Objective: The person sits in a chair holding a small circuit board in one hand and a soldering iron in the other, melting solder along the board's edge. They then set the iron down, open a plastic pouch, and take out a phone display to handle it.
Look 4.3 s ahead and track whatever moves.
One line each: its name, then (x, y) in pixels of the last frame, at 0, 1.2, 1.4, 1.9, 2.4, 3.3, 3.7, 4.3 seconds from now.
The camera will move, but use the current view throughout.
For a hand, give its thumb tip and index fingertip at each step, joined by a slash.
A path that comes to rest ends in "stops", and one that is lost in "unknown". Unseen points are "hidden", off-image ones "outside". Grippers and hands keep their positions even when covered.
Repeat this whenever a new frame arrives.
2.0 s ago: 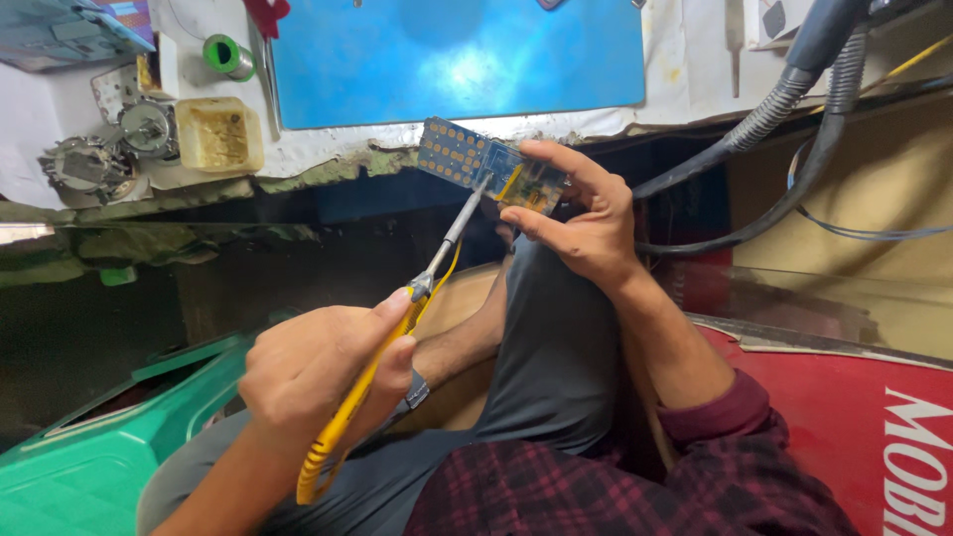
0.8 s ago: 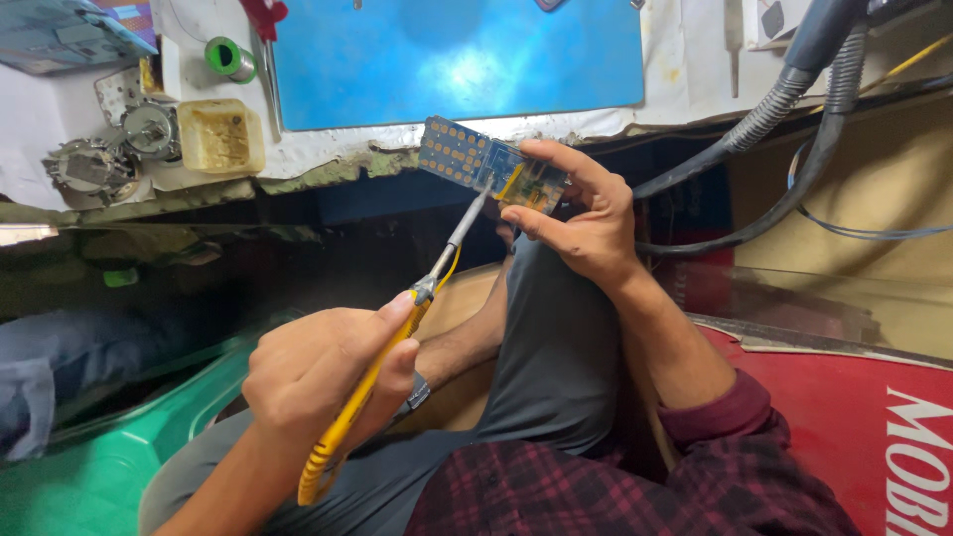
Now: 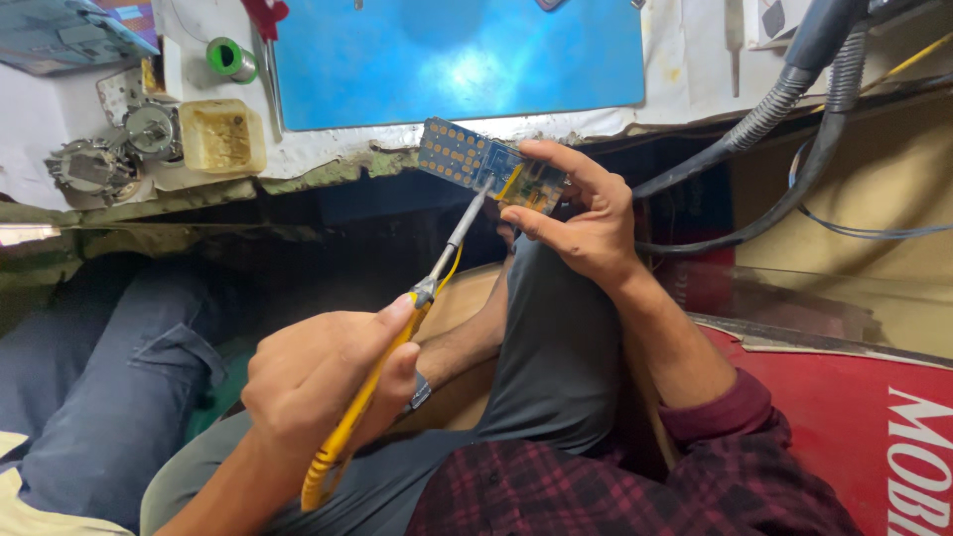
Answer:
yellow-handled soldering iron: (420, 302) (434, 305) (437, 303) (437, 312) (434, 306) (438, 312) stops
left hand: (408, 331)/(402, 298) (436, 340)/(427, 308) (438, 339)/(427, 307) (435, 341)/(429, 312) stops

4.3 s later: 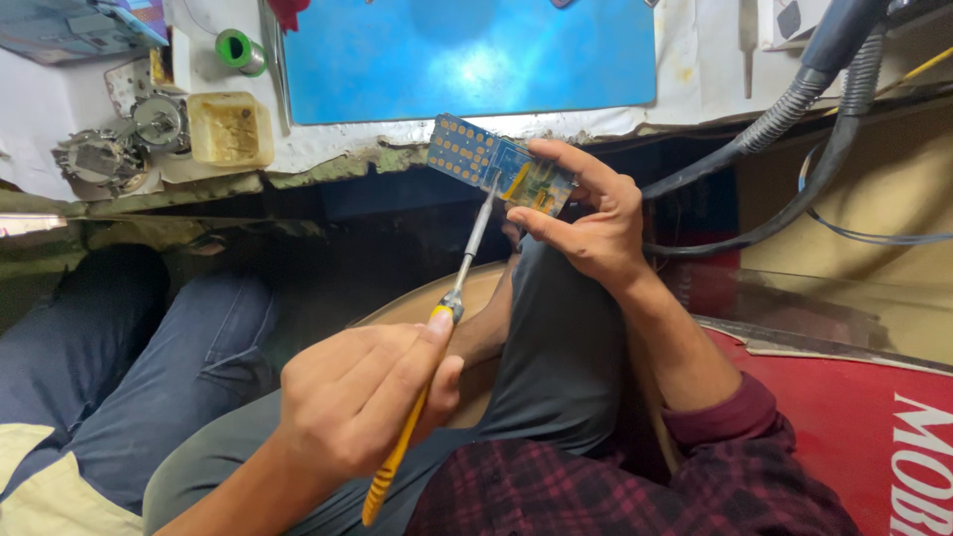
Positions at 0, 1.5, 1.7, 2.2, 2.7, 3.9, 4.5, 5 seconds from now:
yellow-handled soldering iron: (447, 313) (443, 309) (448, 314) (441, 310) (445, 313) (447, 314) (416, 310) (370, 312)
blue phone circuit board: (500, 167) (500, 167) (501, 167) (499, 167) (499, 168) (497, 169) (512, 152) (505, 102)
left hand: (444, 344)/(438, 315) (444, 343)/(437, 314) (445, 347)/(439, 316) (444, 347)/(438, 319) (445, 348)/(438, 316) (445, 346)/(438, 317) (445, 356)/(425, 326) (424, 334)/(419, 333)
right hand: (515, 215)/(530, 146) (515, 214)/(531, 146) (515, 215)/(531, 145) (515, 215)/(531, 146) (515, 216)/(530, 146) (514, 216)/(528, 148) (524, 202)/(544, 132) (511, 156)/(530, 79)

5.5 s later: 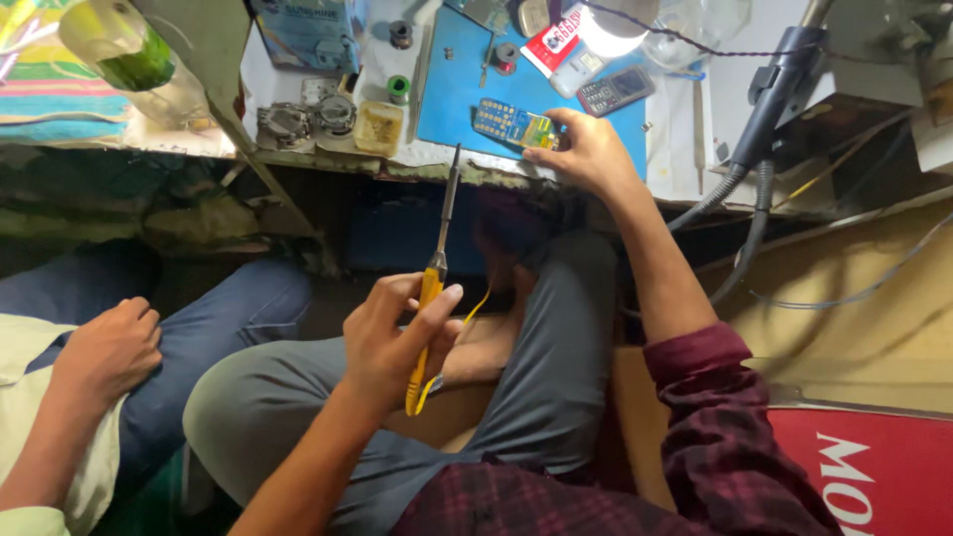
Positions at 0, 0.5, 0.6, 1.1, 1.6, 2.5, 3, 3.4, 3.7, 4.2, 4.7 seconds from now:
yellow-handled soldering iron: (433, 278) (427, 282) (431, 279) (445, 306) (461, 297) (429, 300) (471, 321) (484, 311) (487, 317) (500, 289) (511, 276)
left hand: (463, 315)/(460, 289) (464, 319)/(451, 285) (466, 319)/(453, 283) (478, 342)/(470, 310) (476, 330)/(478, 306) (467, 337)/(449, 314) (493, 366)/(493, 347) (503, 351)/(505, 333) (517, 363)/(508, 338) (494, 336)/(493, 307) (482, 338)/(492, 294)
right hand: (514, 151)/(536, 106) (536, 164)/(552, 133) (532, 185)/(541, 165) (524, 202)/(528, 192) (518, 199)/(529, 198) (515, 204)/(525, 208) (492, 210)/(512, 224) (477, 243)/(501, 254) (471, 266)/(491, 249) (473, 295)/(495, 251) (502, 322)/(494, 278)

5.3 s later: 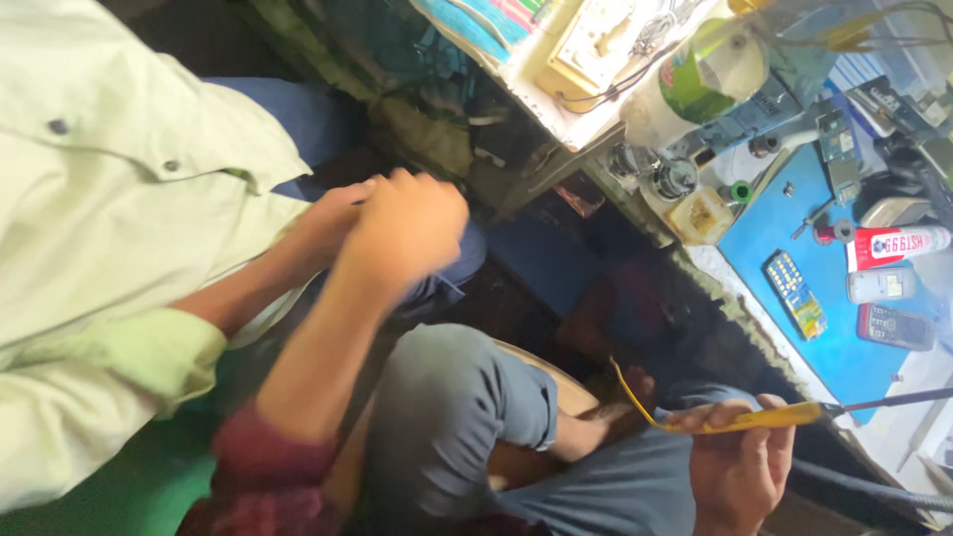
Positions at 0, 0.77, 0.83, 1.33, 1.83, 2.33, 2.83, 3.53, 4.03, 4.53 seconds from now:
yellow-handled soldering iron: (801, 414) (715, 404) (741, 403) (881, 435) outside (930, 418) (847, 383) outside outside outside
left hand: (442, 241)/(439, 233) (611, 416)/(648, 390) (645, 445)/(686, 421) (793, 441)/(781, 430) (904, 466)/(874, 450) (844, 408)/(833, 393) (772, 369)/(762, 359) outside outside outside
right hand: (764, 435)/(759, 407) (684, 418)/(703, 393) (719, 421)/(735, 395) outside outside outside outside/(801, 535) (679, 469)/(684, 463) (701, 478)/(706, 474) (712, 480)/(716, 476)

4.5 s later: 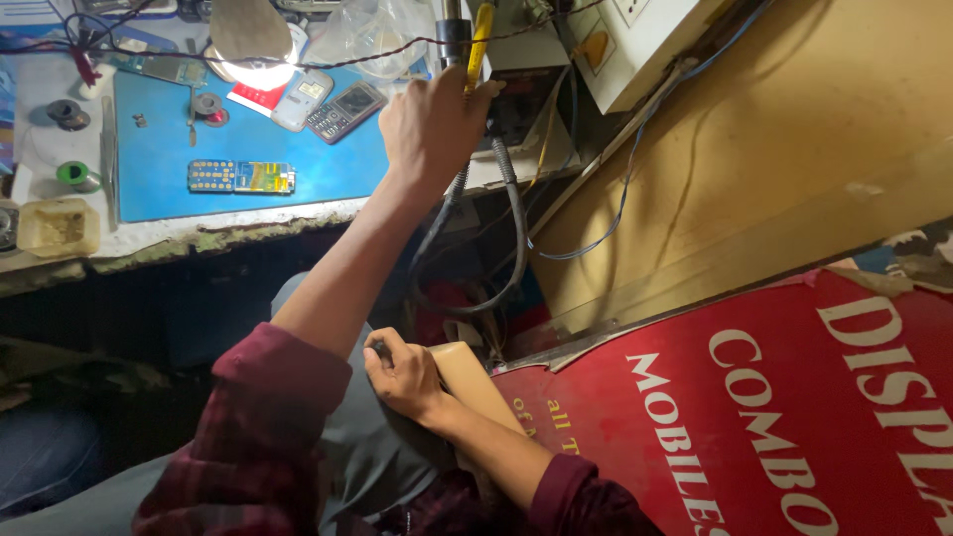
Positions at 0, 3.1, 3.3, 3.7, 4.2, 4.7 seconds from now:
left hand: (511, 67)/(472, 79) outside outside outside outside outside

